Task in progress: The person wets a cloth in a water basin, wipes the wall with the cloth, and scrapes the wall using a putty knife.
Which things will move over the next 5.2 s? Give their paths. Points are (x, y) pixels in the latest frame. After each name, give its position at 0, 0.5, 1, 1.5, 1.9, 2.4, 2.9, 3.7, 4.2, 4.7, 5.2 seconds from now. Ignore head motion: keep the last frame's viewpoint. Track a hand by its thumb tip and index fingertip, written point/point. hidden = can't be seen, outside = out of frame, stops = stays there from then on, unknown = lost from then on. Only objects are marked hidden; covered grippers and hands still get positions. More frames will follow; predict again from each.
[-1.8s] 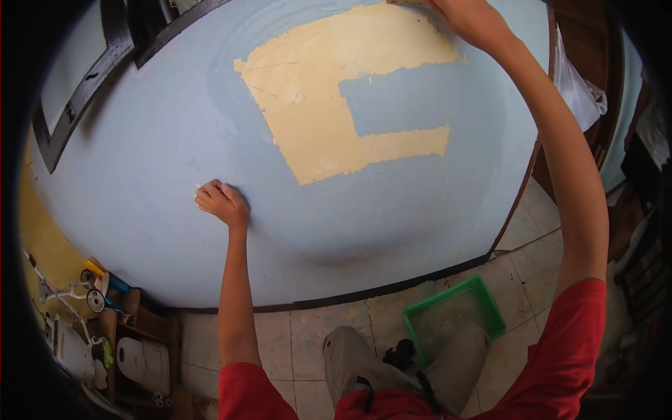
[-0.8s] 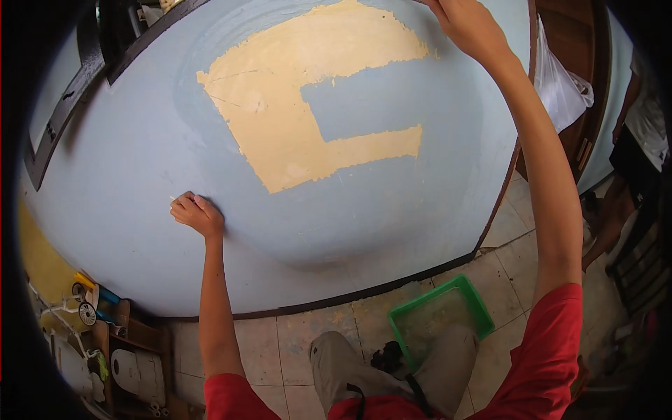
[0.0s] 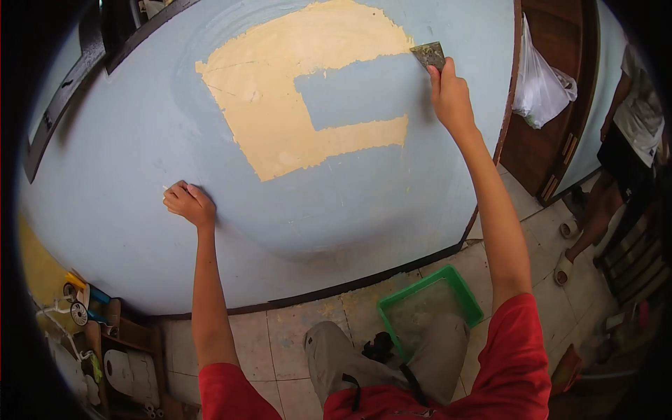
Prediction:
putty knife with wooden handle: (436, 67) (427, 76) (399, 65) (407, 55) (404, 47) (382, 22) (305, 268) (429, 22) (432, 19) (428, 18) (421, 13)
right hand: (430, 66)/(442, 69) (417, 57)/(429, 75) (397, 45)/(397, 60) (399, 33)/(404, 49) (396, 22)/(404, 41) (378, 2)/(378, 17) (313, 278)/(307, 272) (412, 12)/(433, 28) (412, 7)/(433, 23) (407, 6)/(431, 24) (396, 4)/(425, 17)

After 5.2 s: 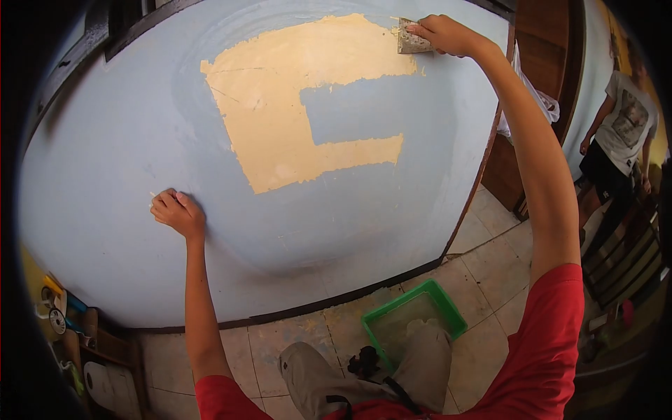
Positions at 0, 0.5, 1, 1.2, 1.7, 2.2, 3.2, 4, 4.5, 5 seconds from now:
putty knife with wooden handle: (427, 38) (416, 41) (413, 39) (409, 42) (374, 40) (318, 332) (375, 283) (371, 234) (371, 230) (372, 226)
left hand: (178, 192)/(176, 193) (177, 192)/(175, 192) (178, 191)/(176, 193) (178, 192)/(176, 193) (179, 193)/(176, 194) (179, 194)/(176, 192) (275, 251)/(271, 246) (245, 229)/(237, 227) stops
right hand: (406, 27)/(429, 41) (400, 27)/(422, 47) (397, 27)/(419, 48) (392, 26)/(414, 47) (358, 29)/(384, 52) (310, 337)/(318, 335) (374, 272)/(369, 278) (371, 213)/(366, 222) (372, 209)/(368, 224) (373, 204)/(367, 216)

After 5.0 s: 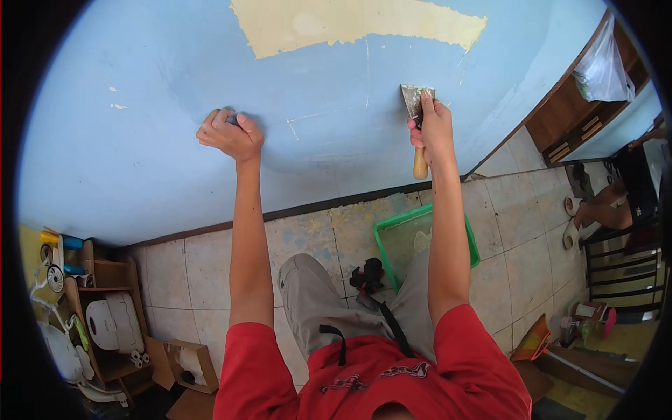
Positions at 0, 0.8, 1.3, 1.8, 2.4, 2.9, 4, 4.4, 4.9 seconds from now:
putty knife with wooden handle: (419, 123) (378, 242) (459, 214) (499, 91) (477, 77) (475, 72) (396, 72) (440, 80) (452, 78)
left hand: (238, 111)/(229, 109) (320, 226)/(318, 219) (345, 315)/(352, 314) (467, 99)/(487, 97) (464, 77)/(473, 75) (464, 78)/(471, 72) (385, 82)/(395, 75) (424, 85)/(435, 81) (435, 79)/(444, 75)
right hand: (426, 94)/(415, 108) (377, 243)/(380, 243) (460, 207)/(463, 217) (500, 88)/(506, 98) (479, 76)/(486, 80) (478, 70)/(485, 75) (398, 72)/(415, 78) (441, 75)/(450, 84) (450, 73)/(458, 80)

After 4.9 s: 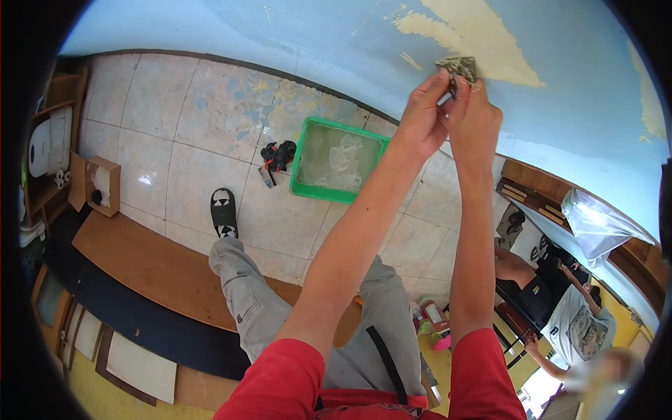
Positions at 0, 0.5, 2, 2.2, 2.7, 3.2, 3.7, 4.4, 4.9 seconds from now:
putty knife with wooden handle: (457, 82) (427, 57) (397, 20) (396, 20) (398, 15) (397, 27) (395, 45) (401, 49) (383, 91)
left hand: (440, 67)/(454, 71) (409, 48)/(422, 50) (383, 23)/(400, 24) (380, 24)/(398, 26) (386, 24)/(409, 22) (376, 25)/(396, 33) outside/(397, 15) (396, 14)/(395, 31) (325, 51)/(336, 58)
right hand: (457, 78)/(461, 87) (424, 50)/(429, 65) (398, 23)/(414, 45) (395, 22)/(409, 47) (403, 20)/(417, 31) (400, 27)/(410, 42) (422, 19)/(393, 29) (414, 32)/(397, 56) (390, 56)/(369, 68)

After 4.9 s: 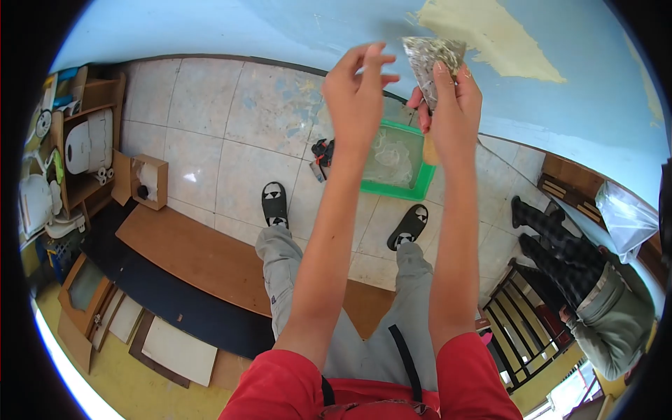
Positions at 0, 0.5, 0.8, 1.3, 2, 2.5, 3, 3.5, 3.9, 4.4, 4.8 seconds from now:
putty knife with wooden handle: (432, 91) (378, 159) (469, 123) (497, 98) (496, 91) (495, 87) (487, 85) (458, 69) (424, 43) (442, 89) (482, 93)
left hand: (380, 57)/(389, 63) (290, 265)/(280, 252) (301, 264)/(291, 250) (306, 265)/(297, 252) (479, 82)/(497, 92) (476, 80)/(493, 86) (472, 76)/(484, 82) (446, 60)/(458, 59) (413, 43)/(429, 40) (425, 75)/(440, 75) (468, 91)/(474, 93)
right hand: (435, 62)/(419, 72) (380, 144)/(374, 149) (466, 127)/(469, 132) (497, 101)/(502, 106) (496, 97)/(506, 104) (494, 92)/(503, 94) (488, 87)/(495, 91) (458, 65)/(470, 68) (425, 46)/(437, 54) (446, 84)/(448, 90) (486, 96)/(489, 103)

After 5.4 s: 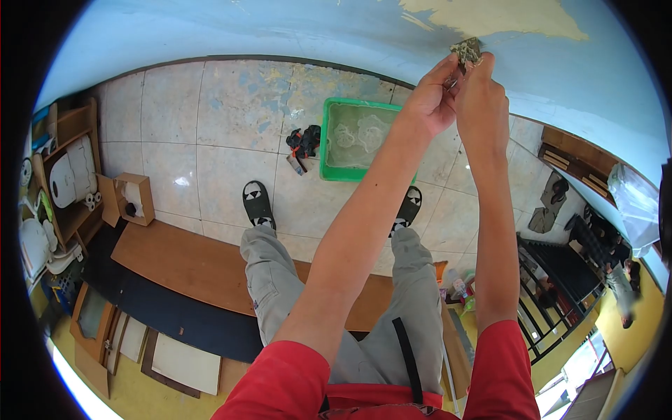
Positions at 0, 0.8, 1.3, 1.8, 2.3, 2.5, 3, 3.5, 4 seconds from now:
putty knife with wooden handle: (465, 61) (466, 60) (453, 49) (319, 189) (255, 192) (258, 192) (274, 192) (291, 190) (279, 196)
black and orange cloth: (303, 142) (303, 142) (303, 142) (303, 142) (302, 139) (299, 148) (392, 135) (346, 143) (389, 140)
left hand: (449, 54)/(460, 63) (450, 53)/(457, 52) (441, 48)/(449, 47) (310, 178)/(321, 176) (262, 199)/(263, 200) (264, 199)/(264, 199) (279, 199)/(279, 200) (296, 197)/(295, 198) (285, 202)/(284, 204)
right hand: (464, 70)/(477, 72) (466, 58)/(479, 57) (452, 53)/(467, 53) (320, 181)/(322, 170) (298, 150)/(291, 142) (298, 155)/(297, 143) (384, 137)/(397, 129) (345, 159)/(342, 143) (383, 147)/(389, 133)

